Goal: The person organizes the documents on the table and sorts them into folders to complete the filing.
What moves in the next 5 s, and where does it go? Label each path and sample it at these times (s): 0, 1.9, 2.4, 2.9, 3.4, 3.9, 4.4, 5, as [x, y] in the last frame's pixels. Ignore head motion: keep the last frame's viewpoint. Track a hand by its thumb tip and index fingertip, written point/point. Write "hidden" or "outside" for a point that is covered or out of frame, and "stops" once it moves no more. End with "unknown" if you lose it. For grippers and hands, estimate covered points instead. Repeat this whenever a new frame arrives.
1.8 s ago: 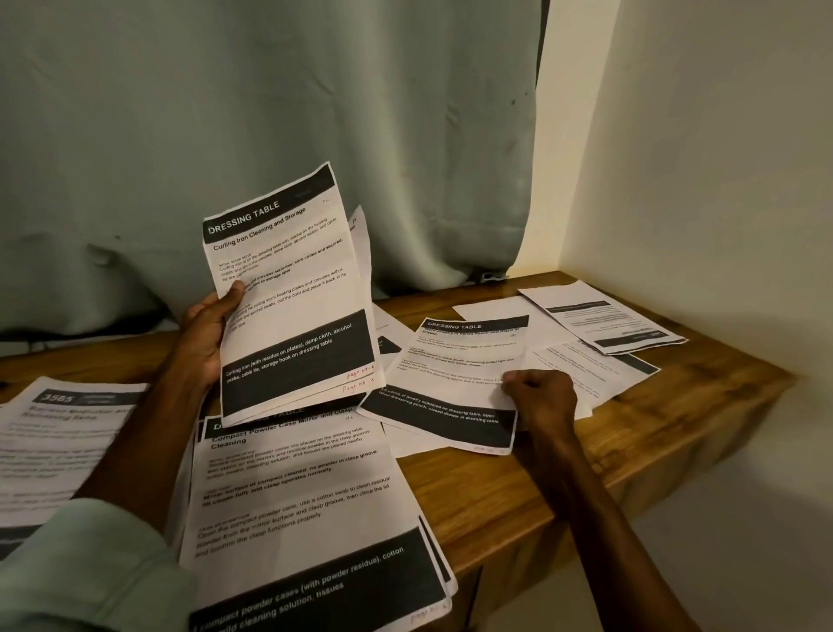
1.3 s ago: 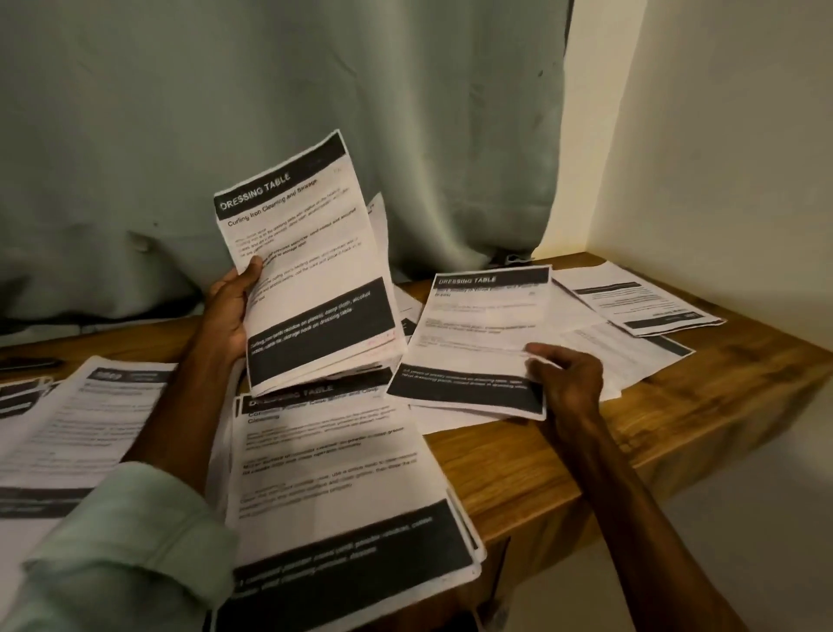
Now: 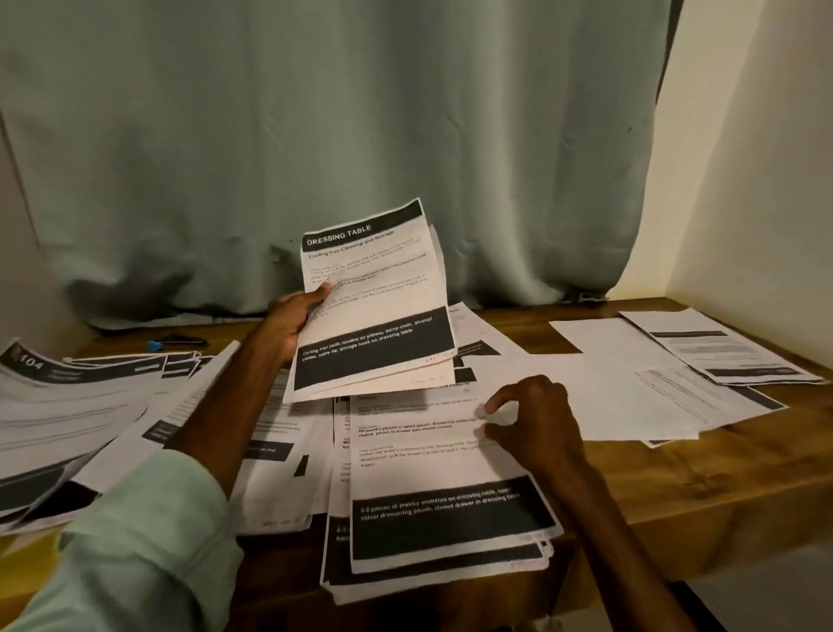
bunch of sheets topped by curling iron page: [374, 300] [440, 329] stops
bottle label replacement sheet: hidden hidden [612, 293] [508, 402] [486, 390] [469, 387] [380, 359] [397, 446]
eyebrow pencil sheet: hidden hidden hidden hidden hidden [559, 393] [530, 367] [562, 312]
lipstick tube cleaning sheet: [605, 395] [589, 375] [616, 292] [602, 326] [588, 360] [573, 394] [607, 314] [666, 294]
left hand: [337, 289]/[338, 291] [563, 360]/[552, 344] [590, 249]/[587, 245] [454, 352]/[462, 351] [450, 330]/[450, 324] [425, 326]/[430, 333] [363, 319]/[363, 323] [373, 398]/[360, 363]
right hand: [475, 422]/[485, 412] [560, 408]/[558, 401] [577, 394]/[564, 386] [572, 378]/[567, 359] [537, 360]/[537, 347] [545, 357]/[538, 349] [566, 332]/[565, 328] [603, 304]/[611, 294]

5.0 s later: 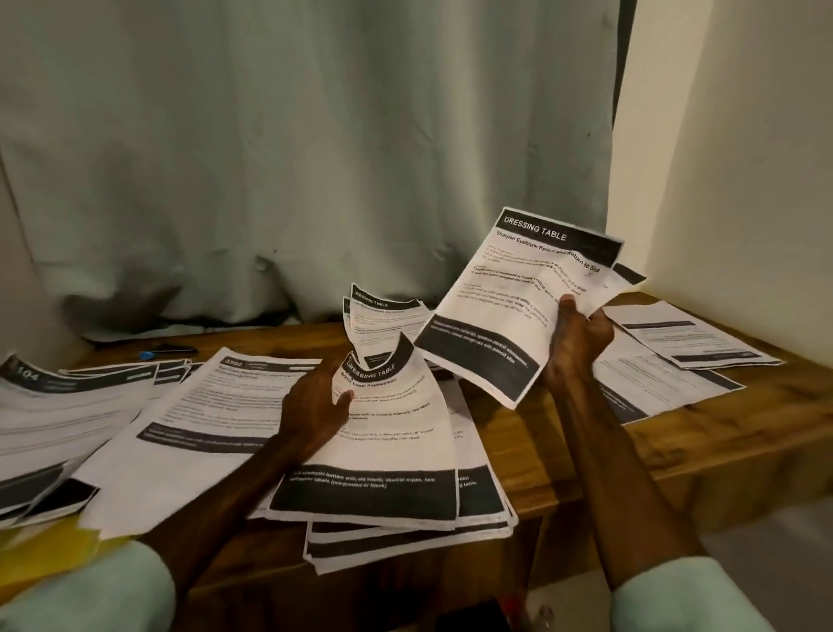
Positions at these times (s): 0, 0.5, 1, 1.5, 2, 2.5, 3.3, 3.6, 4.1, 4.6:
bottle label replacement sheet: [377, 437] [390, 456] [384, 511] [384, 511] hidden hidden hidden hidden hidden hidden
eyebrow pencil sheet: [518, 302] [480, 314] [414, 370] [365, 398] [392, 448] [326, 474] [326, 474] [326, 474] hidden hidden
lipstick tube cleaning sheet: [612, 283] [567, 295] [492, 323] [511, 341] [504, 290] [438, 428] [424, 445] [422, 447] [427, 454] [427, 454]
multi-room cloth wiping sheet: [657, 383] [657, 383] [657, 383] [657, 383] [657, 383] [657, 383] [657, 383] [657, 383] [648, 380] [634, 378]
left hand: [356, 394]/[343, 362] [360, 370]/[352, 356] [372, 328]/[369, 322] [357, 360]/[352, 359] [374, 397]/[368, 374] [393, 388]/[365, 353] [338, 371]/[351, 365] [388, 382]/[393, 375] [493, 381]/[494, 375] [522, 403]/[526, 386]
right hand: [563, 296]/[571, 287] [527, 308]/[534, 302] [480, 319]/[481, 320] [547, 298]/[552, 292] [517, 254]/[518, 253] [466, 366]/[479, 361] [446, 409]/[472, 392] [450, 409]/[473, 394] [557, 397]/[592, 360] [561, 385]/[588, 353]

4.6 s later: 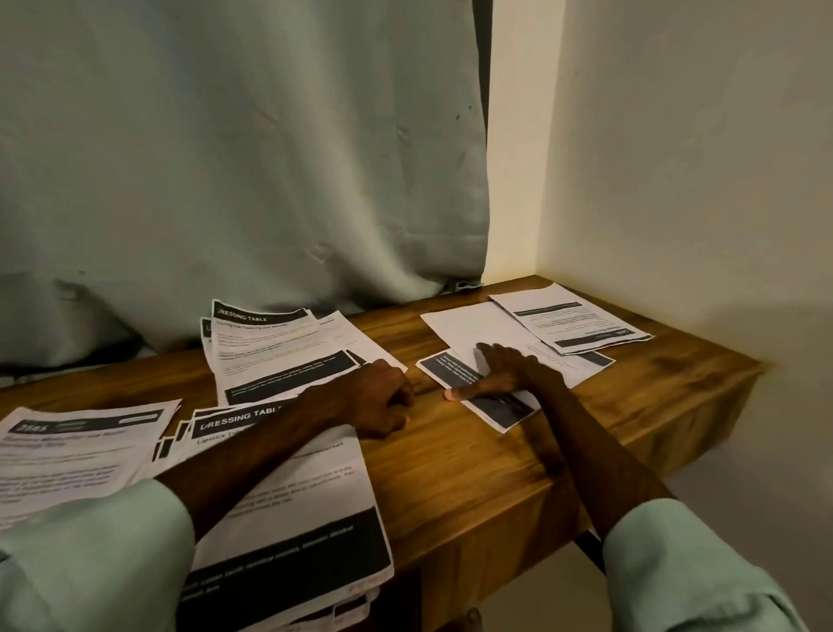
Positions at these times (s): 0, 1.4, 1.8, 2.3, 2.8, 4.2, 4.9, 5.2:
multi-room cloth wiping sheet: [514, 379] [364, 376] [409, 446] [410, 465] [414, 447] [330, 314] [329, 342] [291, 492]
1623 kitchen sheet: [471, 326] [471, 326] [471, 326] [471, 326] [388, 332] [397, 370] [376, 365] [366, 362]
left hand: [406, 420]/[413, 399] [340, 341]/[357, 357] [363, 326]/[392, 373] [399, 415]/[384, 383] [375, 404]/[382, 384] [276, 294]/[278, 283] [267, 285]/[271, 280] [230, 328]/[232, 311]
right hand: [446, 394]/[479, 350] [357, 401]/[391, 349] [388, 335]/[416, 339] [401, 376]/[423, 382] [425, 351]/[432, 364] [386, 373]/[391, 341] [382, 353]/[377, 346] [331, 421]/[335, 425]

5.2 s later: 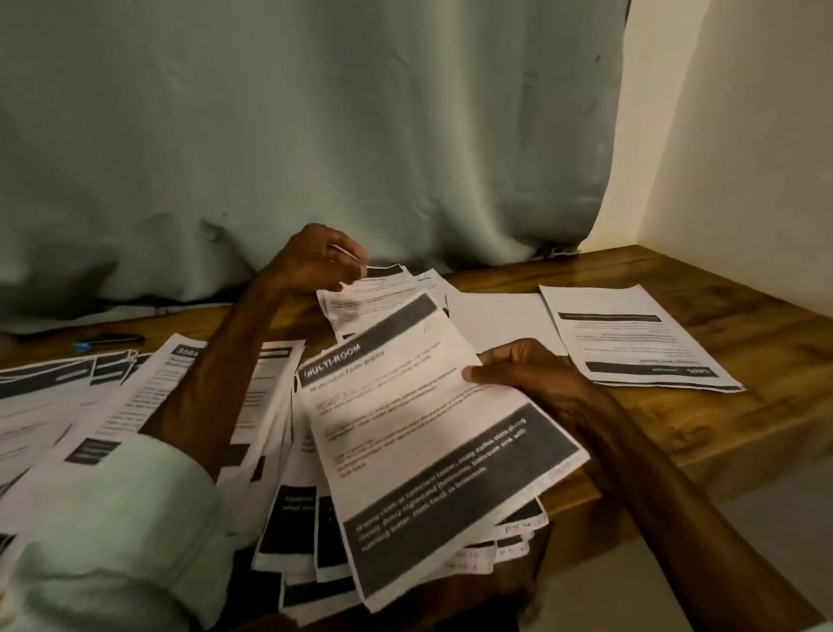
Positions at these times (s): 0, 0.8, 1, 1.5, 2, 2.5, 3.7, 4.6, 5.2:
multi-room cloth wiping sheet: [423, 437] [408, 449] stops
1623 kitchen sheet: [505, 321] [496, 323] [503, 318] [474, 268] [455, 281] [462, 291] [422, 301] [408, 285] [383, 288]
left hand: [364, 276]/[363, 260] [435, 364]/[444, 363] [436, 364]/[444, 364] [434, 348]/[431, 329] [393, 299]/[382, 286] [414, 320]/[412, 308] [346, 295]/[358, 282] [352, 288]/[347, 268] [338, 280]/[336, 268]
right hand: [469, 374]/[467, 379] [473, 359]/[490, 312] [460, 352]/[479, 320] [495, 271]/[495, 255] [519, 221]/[517, 222] [538, 268]/[549, 267] [474, 256]/[479, 251] [474, 271]/[473, 255] [449, 277]/[450, 267]

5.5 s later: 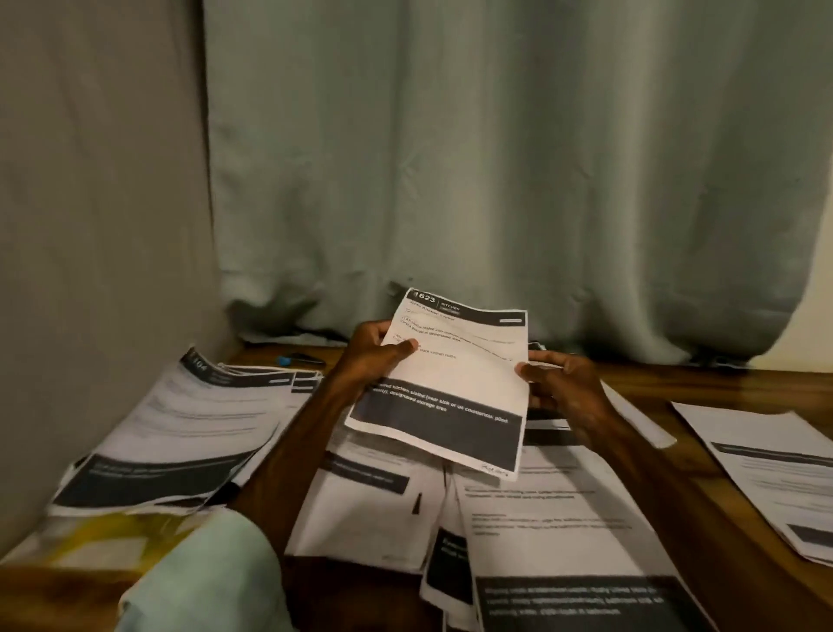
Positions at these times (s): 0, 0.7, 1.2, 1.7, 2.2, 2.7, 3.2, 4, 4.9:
1623 kitchen sheet: [450, 378] [223, 437] [211, 442] [333, 376] stops
3406 change bed sheets page: [774, 476] [774, 476] [774, 476] [774, 476] [774, 476] outside outside [792, 432] [706, 356]
left hand: [415, 345]/[414, 333] [196, 420]/[176, 382] [274, 406]/[263, 391] [304, 407]/[287, 392] [587, 445]/[561, 455] [742, 491]/[722, 478] [735, 494]/[717, 466] [766, 465]/[763, 419] [621, 321]/[610, 318]
right hand: [518, 367]/[518, 358] [388, 428]/[392, 412] [392, 439]/[390, 430] [424, 448]/[418, 436] [605, 459]/[604, 446] [758, 496]/[788, 501] [792, 497]/[803, 488] [801, 453]/[821, 468] [724, 342]/[723, 343]

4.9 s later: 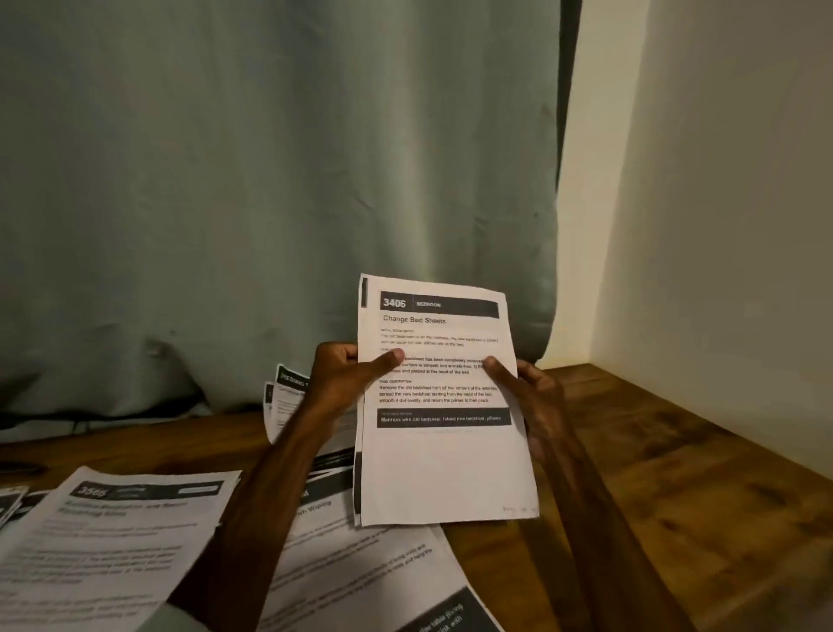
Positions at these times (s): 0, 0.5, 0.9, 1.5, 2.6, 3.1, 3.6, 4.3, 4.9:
3406 change bed sheets page: [442, 401] [431, 416] [429, 418] [419, 441] [466, 400] [497, 387] [508, 383] [447, 420] [426, 442]
3800 wash baby bottle sheet: [361, 397] [343, 408] [342, 411] [344, 371] [360, 379] [317, 352] [262, 362] [337, 424] [333, 424]
left hand: [398, 358]/[391, 355] [350, 355]/[348, 361] [356, 356]/[352, 361] [350, 350]/[349, 351] [328, 334]/[329, 340] [264, 326]/[264, 334] [208, 372]/[207, 368] [295, 402]/[280, 396] [316, 420]/[273, 365]
right hand: [485, 367]/[490, 364] [470, 400]/[468, 396] [468, 397]/[470, 392] [457, 406]/[458, 400] [502, 389]/[501, 386] [517, 389]/[517, 386] [507, 394]/[509, 395] [476, 408]/[478, 408] [460, 416]/[464, 413]

